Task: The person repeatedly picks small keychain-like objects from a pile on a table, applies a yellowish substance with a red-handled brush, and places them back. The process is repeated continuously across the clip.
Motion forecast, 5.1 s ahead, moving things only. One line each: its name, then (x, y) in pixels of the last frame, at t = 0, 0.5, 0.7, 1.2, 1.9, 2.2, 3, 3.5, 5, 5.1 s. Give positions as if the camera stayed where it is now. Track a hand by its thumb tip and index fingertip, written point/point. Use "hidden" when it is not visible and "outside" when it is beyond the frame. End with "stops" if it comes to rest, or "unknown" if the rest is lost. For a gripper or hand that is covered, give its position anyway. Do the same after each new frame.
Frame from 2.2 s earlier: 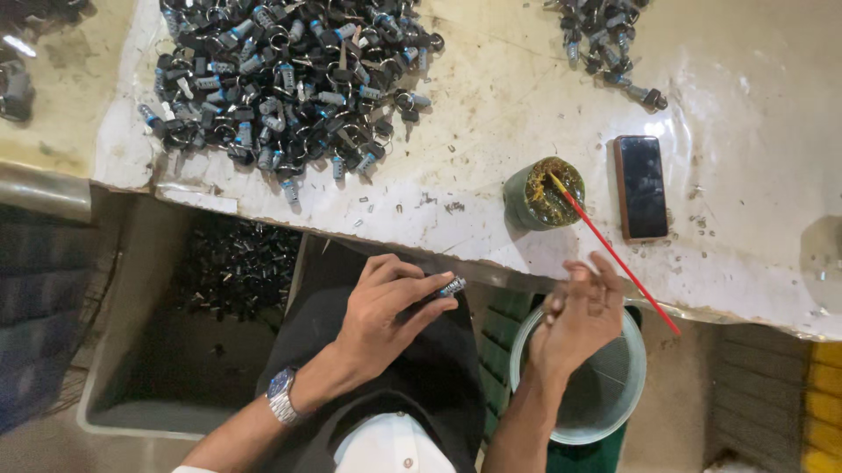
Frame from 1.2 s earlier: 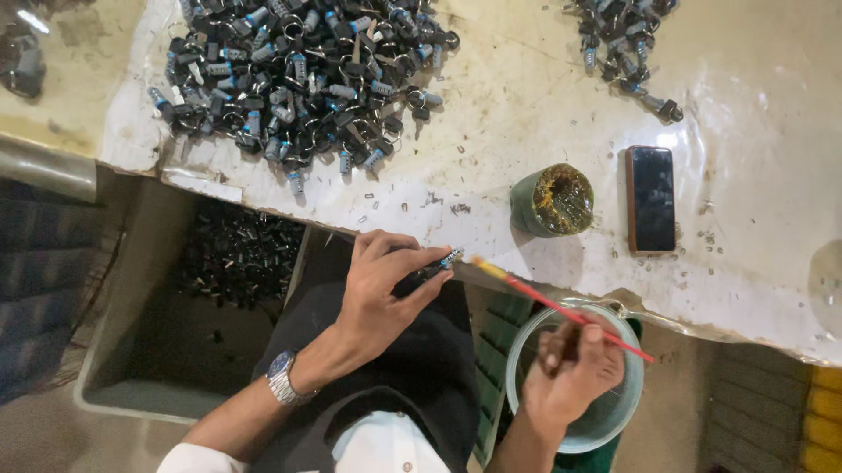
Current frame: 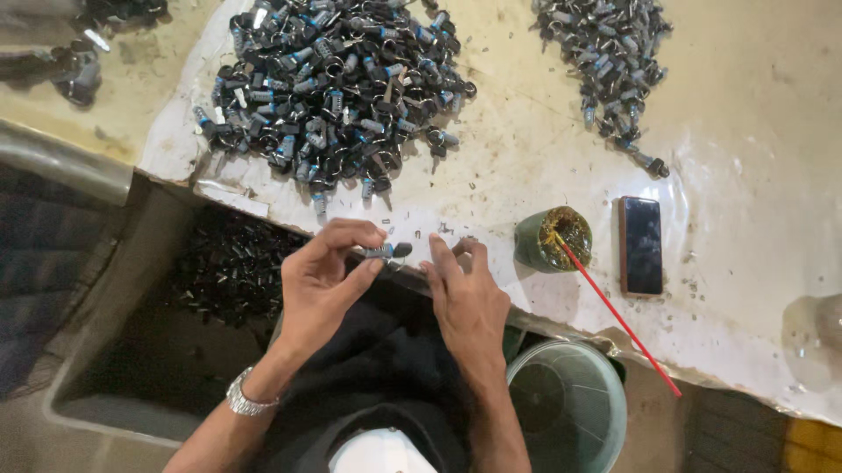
red-handled brush: (618, 315) (618, 315) (618, 315) (618, 315) (627, 322) (585, 337) (631, 344) (619, 306) stops
lock cylinder with keys: (383, 251) (452, 304) (455, 308) (456, 318) (462, 312) (463, 296) (433, 292) hidden hidden hidden
lock cylinder with keys: (368, 187) (368, 187) (368, 187) (368, 187) (368, 187) (368, 187) (368, 187) (366, 192) (450, 304) (450, 305)
left hand: (377, 264)/(378, 242) (447, 321)/(449, 289) (453, 325)/(449, 282) (452, 331)/(455, 304) (452, 323)/(455, 284) (455, 311)/(453, 266) (424, 305)/(414, 258) (376, 215)/(356, 202) (443, 320)/(449, 289) (444, 321)/(449, 290)
right hand: (429, 267)/(438, 244) (473, 322)/(476, 314) (465, 317)/(472, 309) (470, 323)/(481, 318) (622, 329)/(625, 319) (606, 359)/(602, 346) (637, 358)/(632, 352) (556, 322)/(555, 318) (462, 307)/(471, 302) (465, 307)/(474, 303)

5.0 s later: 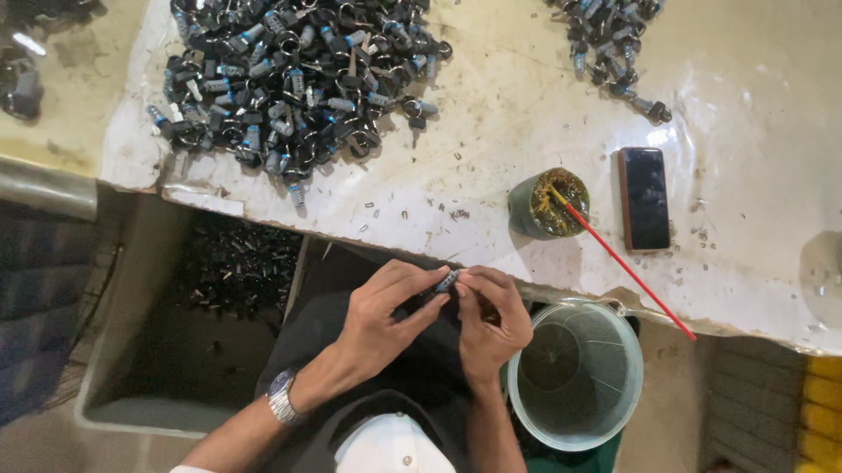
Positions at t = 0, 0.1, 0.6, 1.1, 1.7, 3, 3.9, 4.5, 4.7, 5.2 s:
red-handled brush: (622, 264) (622, 264) (622, 264) (619, 305) (558, 307) (620, 281) stops
black keys on a ring: hidden hidden hidden hidden hidden (376, 190) (356, 196) (240, 234) hidden hidden
left hand: (440, 299)/(442, 267) (440, 300)/(441, 268) (442, 306)/(445, 273) (442, 285)/(441, 255) (441, 287)/(439, 257) (378, 200)/(363, 170) (283, 233)/(273, 225) (254, 231)/(244, 221) (318, 199)/(308, 190) (408, 255)/(412, 241)
right hand: (459, 283)/(467, 277) (462, 283)/(470, 277) (519, 281)/(528, 276) (647, 324)/(635, 315) (597, 318)/(592, 312) (434, 275)/(443, 249) (446, 292)/(451, 286) (465, 296)/(467, 287) (459, 296)/(461, 287) (467, 302)/(471, 292)

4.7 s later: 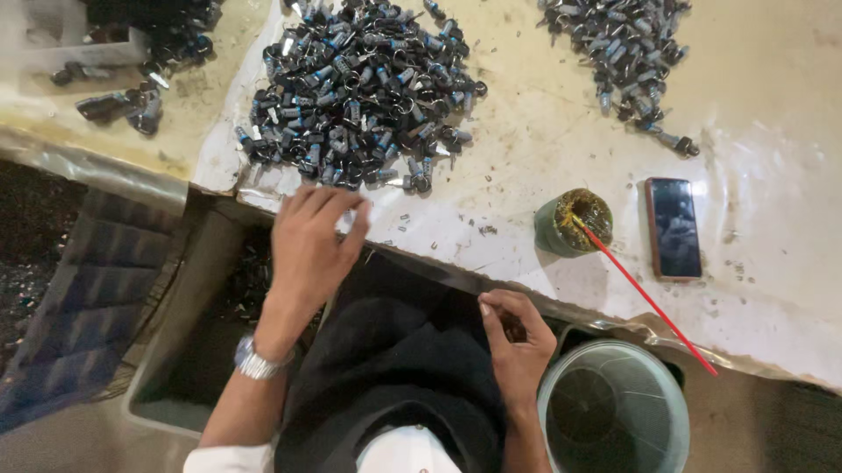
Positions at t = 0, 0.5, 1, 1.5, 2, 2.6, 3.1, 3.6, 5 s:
red-handled brush: (645, 296) (645, 296) (645, 296) (645, 296) (645, 296) (604, 330) (590, 324) (648, 296) (648, 296)
lock cylinder with keys: hidden (444, 249) (474, 311) (478, 318) (495, 309) (480, 281) (473, 281) hidden hidden
lock cylinder with keys: hidden hidden (384, 178) (384, 178) (384, 178) (384, 178) (384, 178) (384, 178) (457, 285)
left hand: (366, 207)/(358, 199) (441, 262)/(445, 250) (466, 319)/(471, 307) (467, 327)/(473, 308) (482, 320)/(492, 293) (477, 295)/(476, 268) (469, 295)/(469, 269) (376, 230)/(381, 207) (452, 299)/(454, 266)
right hand: (487, 309)/(489, 300) (495, 315)/(499, 305) (488, 318)/(500, 311) (488, 326)/(503, 306) (567, 317)/(583, 298) (635, 352)/(632, 343) (633, 344)/(635, 337) (600, 293)/(600, 288) (480, 305)/(483, 296)

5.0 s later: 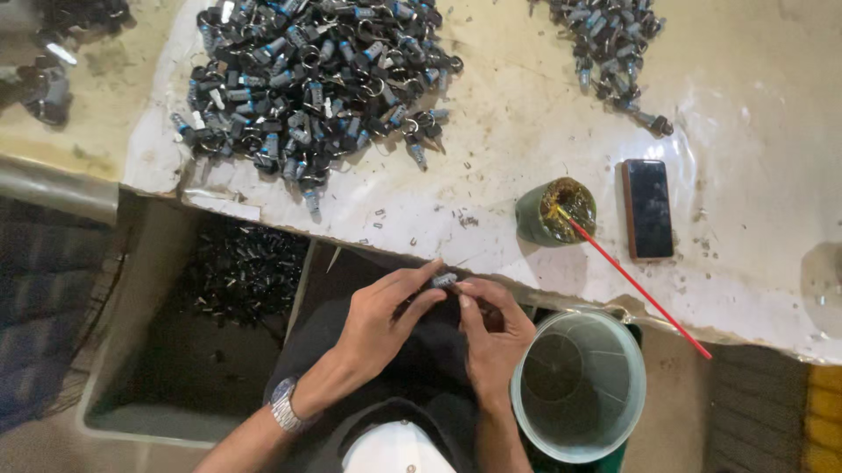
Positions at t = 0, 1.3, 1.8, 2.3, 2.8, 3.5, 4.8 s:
red-handled brush: (634, 284) (602, 306) (587, 310) (562, 311) (622, 285) (614, 283) (614, 283)
lock cylinder with keys: (441, 281) (452, 280) (446, 279) (443, 278) (280, 246) hidden hidden
lock cylinder with keys: (312, 201) (312, 201) (312, 201) (312, 201) (312, 201) (284, 249) (442, 293)
left hand: (437, 297)/(438, 263) (452, 295)/(454, 266) (446, 292)/(444, 265) (442, 292)/(440, 264) (294, 256)/(312, 229) (270, 249)/(290, 227) (442, 307)/(444, 277)
right hand: (464, 298)/(467, 289) (625, 322)/(618, 310) (605, 324)/(603, 315) (581, 321)/(579, 310) (616, 289)/(621, 279) (336, 234)/(331, 196) (563, 299)/(577, 286)

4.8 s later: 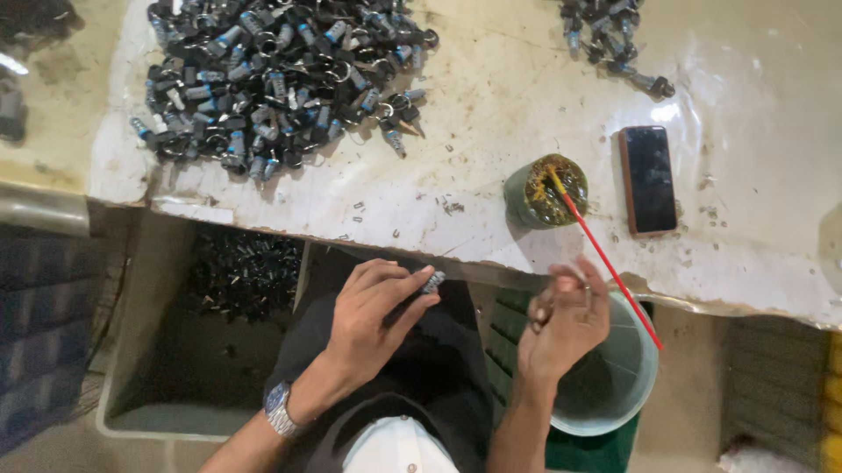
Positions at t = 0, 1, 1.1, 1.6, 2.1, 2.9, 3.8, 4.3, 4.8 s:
red-handled brush: (606, 260) (566, 301) (537, 298) (619, 268) stops
lock cylinder with keys: hidden hidden hidden hidden (278, 188) (362, 188) (441, 287) (443, 287) (453, 289)
left hand: (430, 298)/(429, 268) (429, 282)/(425, 254) (431, 284)/(427, 256) (303, 250)/(288, 223) (295, 174)/(289, 163) (374, 215)/(371, 195) (439, 297)/(431, 275) (439, 300)/(435, 277) (442, 302)/(440, 285)
right hand: (559, 281)/(575, 267) (592, 317)/(587, 307) (584, 311)/(578, 301) (597, 263)/(597, 262) (439, 248)/(447, 224) (454, 225)/(463, 226) (471, 287)/(479, 279) (461, 290)/(469, 284) (464, 290)/(477, 282)

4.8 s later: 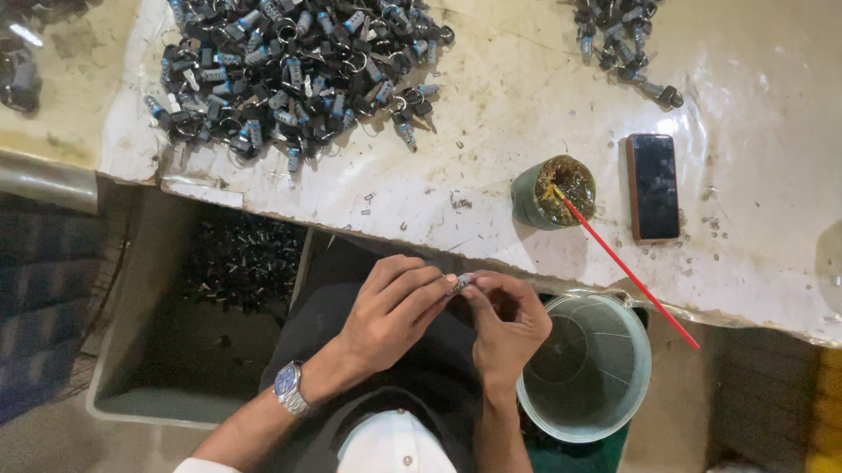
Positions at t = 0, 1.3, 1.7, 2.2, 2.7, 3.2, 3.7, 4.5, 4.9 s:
red-handled brush: (626, 268) (573, 278) (617, 269) (619, 270) (619, 270) (619, 270) (619, 270) (639, 284) (548, 292)
lock cylinder with keys: (459, 284) (430, 264) hidden hidden hidden hidden hidden hidden hidden
lock cylinder with keys: (293, 158) (293, 158) (293, 158) (295, 212) (442, 277) (440, 291) (446, 307) (443, 279) (441, 262)
left hand: (449, 296)/(448, 277) (419, 273)/(409, 250) (303, 205)/(282, 182) (298, 212)/(291, 201) (432, 293)/(437, 259) (432, 297)/(444, 292) (437, 313)/(441, 295) (442, 292)/(443, 264) (440, 275)/(435, 250)
right hand: (469, 286)/(483, 278) (608, 299)/(600, 293) (593, 265)/(594, 259) (438, 263)/(454, 229) (457, 286)/(465, 279) (451, 298)/(461, 291) (447, 313)/(460, 293) (639, 291)/(641, 280) (582, 307)/(571, 298)

